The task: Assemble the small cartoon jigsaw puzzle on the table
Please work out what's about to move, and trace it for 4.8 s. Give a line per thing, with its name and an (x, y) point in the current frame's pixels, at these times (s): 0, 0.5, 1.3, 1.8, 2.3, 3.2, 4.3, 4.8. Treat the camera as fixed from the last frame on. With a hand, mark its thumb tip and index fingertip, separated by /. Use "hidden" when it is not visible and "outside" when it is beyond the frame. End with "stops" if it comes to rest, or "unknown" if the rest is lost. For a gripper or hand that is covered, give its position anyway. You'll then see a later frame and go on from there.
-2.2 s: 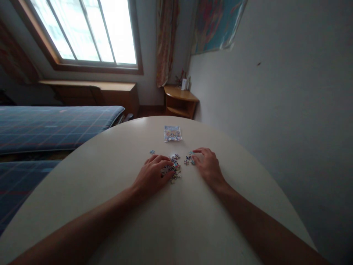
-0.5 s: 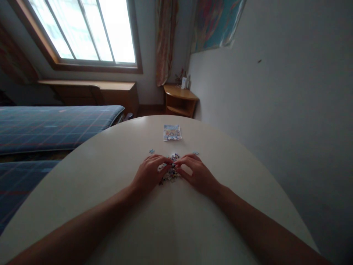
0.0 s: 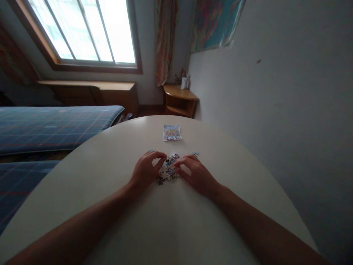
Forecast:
dark patterned puzzle piece: (166, 158) (159, 160) hidden hidden hidden hidden hidden hidden
pale blue and white puzzle piece: hidden hidden hidden hidden hidden (179, 165) (190, 150) (190, 150)
left hand: (164, 158)/(166, 158) (158, 156)/(160, 155) (170, 169)/(171, 165) (171, 172)/(172, 169) (170, 168)/(171, 168) (171, 169)/(173, 167) (167, 166)/(169, 163) (161, 164)/(167, 162)
right hand: (177, 170)/(174, 167) (177, 172)/(170, 169) (177, 171)/(171, 166) (176, 172)/(173, 169) (177, 168)/(175, 167) (180, 165)/(179, 166) (192, 153)/(190, 148) (192, 154)/(190, 150)

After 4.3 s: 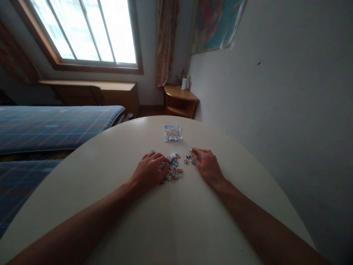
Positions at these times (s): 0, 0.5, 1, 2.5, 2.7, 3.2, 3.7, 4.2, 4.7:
left hand: (167, 166)/(170, 163) (162, 164)/(167, 162) (169, 167)/(175, 163) (160, 163)/(167, 160) (159, 164)/(163, 162) (160, 164)/(163, 162) (163, 164)/(168, 162) (168, 163)/(170, 164) (159, 155)/(162, 157)
right hand: (193, 154)/(190, 148) (193, 154)/(191, 151) (181, 165)/(175, 158) (189, 165)/(187, 164) (189, 168)/(189, 168) (188, 168)/(187, 169) (187, 169)/(187, 171) (183, 168)/(182, 167) (180, 172)/(179, 172)

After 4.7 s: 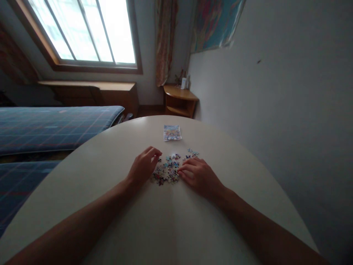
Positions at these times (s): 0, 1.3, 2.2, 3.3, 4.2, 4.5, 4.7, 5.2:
multicolored puzzle piece: hidden (177, 169) (180, 172) (196, 161) (197, 162) (198, 162) (198, 162) hidden
dark blue puzzle piece: hidden hidden hidden (165, 165) (163, 158) (162, 156) stops
left hand: (158, 155)/(161, 157) (160, 158)/(163, 158) (166, 171)/(167, 168) (164, 167)/(165, 168) (161, 158)/(162, 158) (160, 156)/(160, 157) (159, 154)/(159, 156) (154, 152)/(154, 153)
right hand: (180, 173)/(178, 173) (178, 178)/(176, 167) (182, 174)/(180, 174) (198, 161)/(199, 163) (185, 169)/(181, 163) (175, 185)/(168, 174) (176, 183)/(170, 176) (177, 179)/(174, 178)

